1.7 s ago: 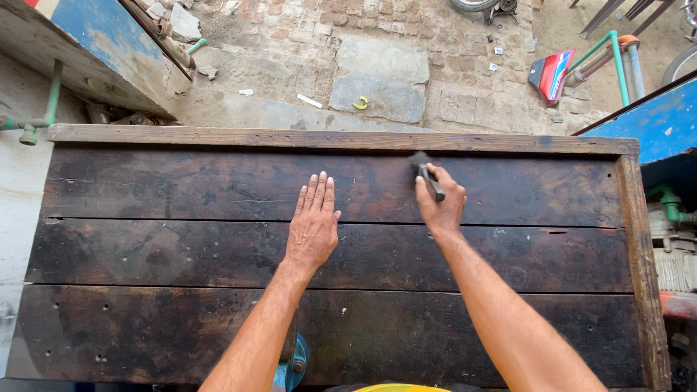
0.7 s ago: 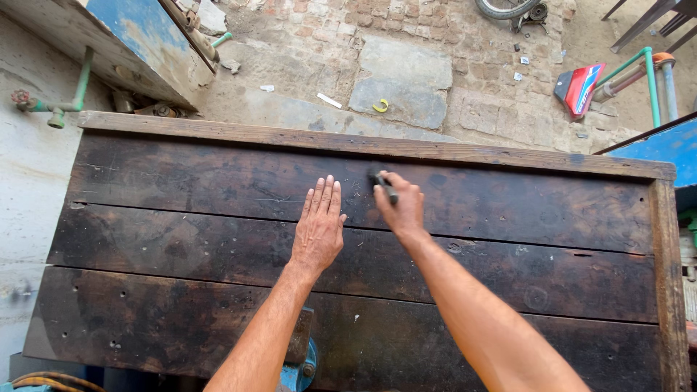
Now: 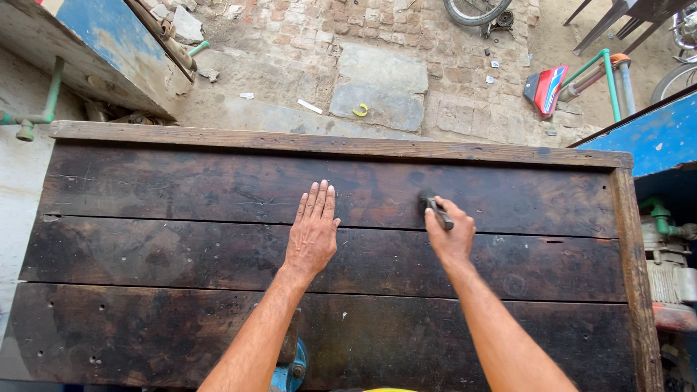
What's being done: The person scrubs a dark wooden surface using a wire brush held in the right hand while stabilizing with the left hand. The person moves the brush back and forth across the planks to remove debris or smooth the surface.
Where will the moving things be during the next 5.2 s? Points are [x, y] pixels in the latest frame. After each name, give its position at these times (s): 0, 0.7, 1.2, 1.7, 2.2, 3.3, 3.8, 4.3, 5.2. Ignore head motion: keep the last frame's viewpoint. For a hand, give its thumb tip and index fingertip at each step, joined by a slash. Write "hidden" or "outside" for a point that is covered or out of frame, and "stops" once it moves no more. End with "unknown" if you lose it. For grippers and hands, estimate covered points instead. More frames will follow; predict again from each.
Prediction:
small dark-handled brush: [435, 210] [458, 231] [462, 239] [464, 242] [433, 235] [356, 230] [378, 224] [386, 203] [348, 228]
left hand: [337, 219]/[330, 188] [347, 240]/[339, 209] [371, 263]/[361, 229] [377, 277]/[365, 245] [353, 261]/[344, 228] [325, 234]/[320, 204] [314, 230]/[306, 198] [307, 224]/[300, 194] [299, 221]/[290, 191]
right hand: [429, 209]/[439, 194] [451, 229]/[460, 214] [457, 240]/[462, 225] [461, 245]/[464, 229] [426, 236]/[434, 220] [352, 230]/[358, 213] [373, 223]/[380, 210] [379, 201]/[387, 190] [342, 224]/[347, 215]

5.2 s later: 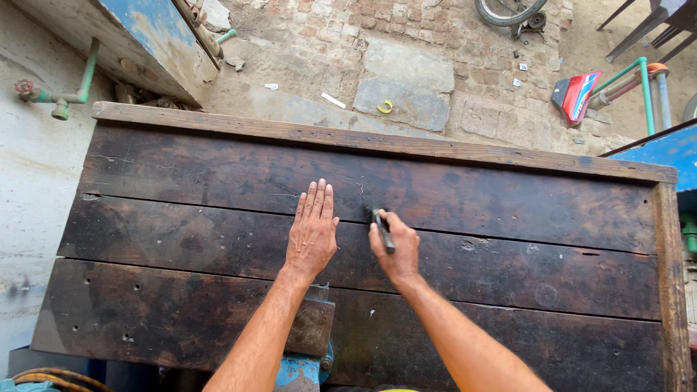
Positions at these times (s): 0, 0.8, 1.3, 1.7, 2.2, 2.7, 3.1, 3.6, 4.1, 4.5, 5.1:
small dark-handled brush: [381, 228] [360, 200] [397, 171] [358, 172] [422, 171] [368, 165] [327, 163] [339, 152] [358, 141] [357, 157] [361, 166]
left hand: [335, 218]/[328, 188] [322, 215]/[312, 184] [318, 206]/[310, 177] [321, 204]/[311, 175] [323, 201]/[315, 173] [317, 196]/[305, 168] [305, 193]/[293, 165] [299, 195]/[286, 169] [300, 193]/[288, 167] [298, 194]/[286, 167] [298, 201]/[285, 173]
right hand: [376, 224]/[381, 214] [357, 202]/[360, 189] [394, 175]/[400, 161] [356, 178]/[358, 163] [420, 169]/[429, 159] [362, 161]/[371, 151] [320, 168]/[322, 152] [335, 154]/[339, 141] [350, 144]/[356, 132] [354, 161]/[357, 148] [358, 170]/[363, 158]

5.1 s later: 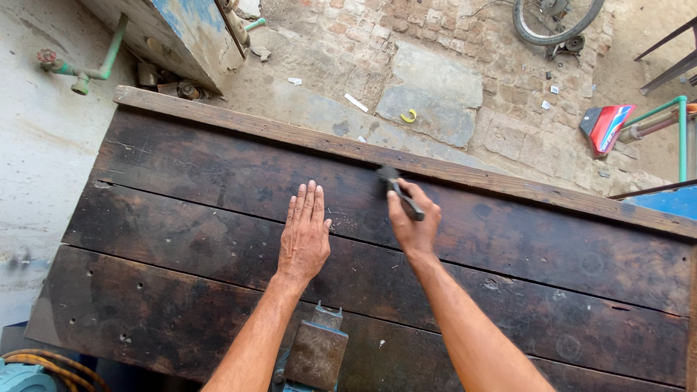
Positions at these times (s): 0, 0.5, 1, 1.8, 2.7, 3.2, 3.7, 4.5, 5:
small dark-handled brush: [399, 191] [393, 233] [424, 261] [441, 291] [423, 289] [434, 287] [408, 291] [439, 319] [437, 330]
left hand: [328, 219]/[317, 188] [347, 248]/[336, 215] [363, 279]/[355, 245] [369, 303]/[360, 267] [368, 307]/[355, 268] [365, 305]/[355, 267] [366, 306]/[355, 268] [367, 308]/[357, 270] [370, 312]/[364, 274]
right hand: [395, 195]/[401, 181] [387, 234]/[392, 217] [417, 261]/[423, 244] [436, 289]/[444, 273] [417, 288]/[426, 272] [427, 281]/[435, 267] [401, 289]/[407, 272] [436, 317]/[439, 299] [432, 330]/[435, 311]

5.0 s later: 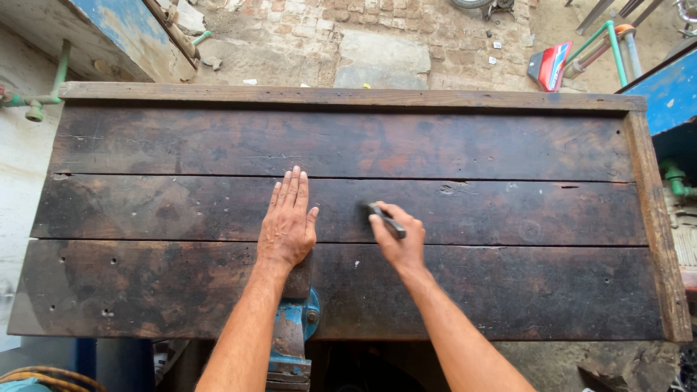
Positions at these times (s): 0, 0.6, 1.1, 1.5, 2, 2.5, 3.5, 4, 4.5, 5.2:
small dark-handled brush: [382, 219] [444, 191] [407, 192] [445, 192] [392, 214] [407, 236] [356, 241] [388, 254] [397, 252] [416, 253]
left hand: [313, 206]/[301, 173] [324, 216]/[319, 181] [324, 216]/[321, 181] [323, 215]/[318, 180] [322, 216]/[320, 182] [307, 238]/[293, 201] [300, 243]/[295, 207] [304, 247]/[304, 212] stops
right hand: [377, 217]/[379, 204] [438, 190]/[448, 175] [399, 192]/[402, 181] [437, 191]/[445, 179] [383, 211]/[389, 198] [398, 233]/[408, 222] [348, 238]/[354, 224] [383, 257]/[388, 245] [390, 251]/[401, 239] [411, 250]/[420, 239]

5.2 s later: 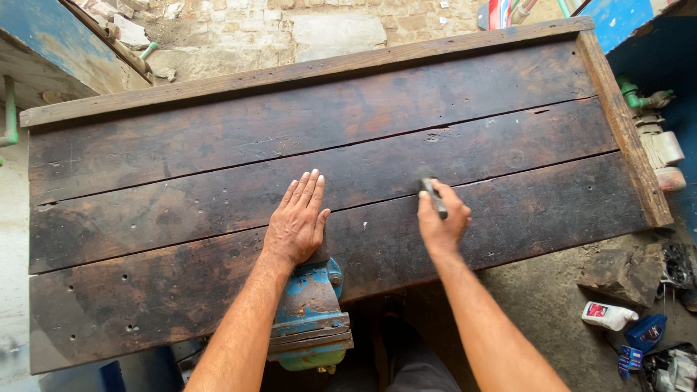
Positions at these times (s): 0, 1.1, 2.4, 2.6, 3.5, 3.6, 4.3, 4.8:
small dark-handled brush: [431, 194] [430, 210] [475, 230] [463, 241] [474, 251] [448, 271] [523, 264] [506, 281]
left hand: [327, 209]/[320, 179] [361, 225]/[354, 193] [393, 280]/[369, 246] [399, 287]/[375, 251] [405, 290]/[386, 255] [404, 290]/[389, 256] [402, 295]/[391, 259] [380, 291]/[388, 256]
right hand: [427, 192]/[432, 181] [426, 212]/[429, 199] [469, 234]/[468, 219] [460, 244]/[459, 230] [470, 254]/[466, 239] [443, 276]/[436, 259] [519, 268]/[521, 250] [499, 280]/[496, 265]

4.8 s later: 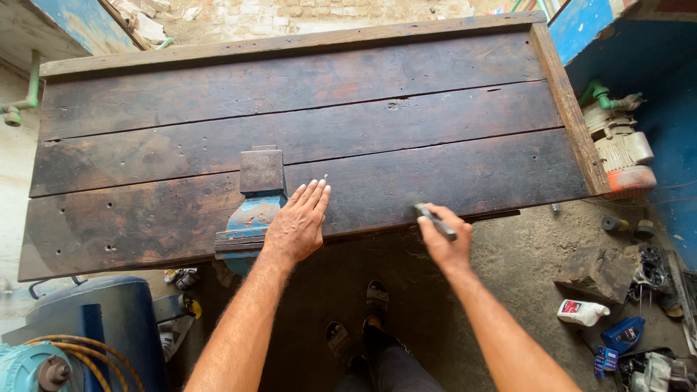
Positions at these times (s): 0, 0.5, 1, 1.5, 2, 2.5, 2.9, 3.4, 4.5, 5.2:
small dark-handled brush: [432, 220] [377, 250] [433, 210] [360, 242] [446, 181] [363, 221] [352, 215] [339, 197] [331, 208] [343, 229]
left hand: [316, 213]/[326, 186] [320, 212]/[326, 185] [315, 210]/[323, 184] [311, 216]/[325, 185] [314, 213]/[325, 187] [316, 218]/[324, 187] [304, 212]/[293, 186] [301, 217]/[290, 192] stops
right hand: [426, 218]/[426, 207] [376, 253]/[376, 238] [425, 210]/[433, 196] [351, 247]/[347, 233] [441, 182]/[442, 170] [357, 225]/[352, 212] [347, 219]/[341, 207] [334, 198]/[332, 186] [326, 212]/[319, 201] [342, 237]/[337, 228]

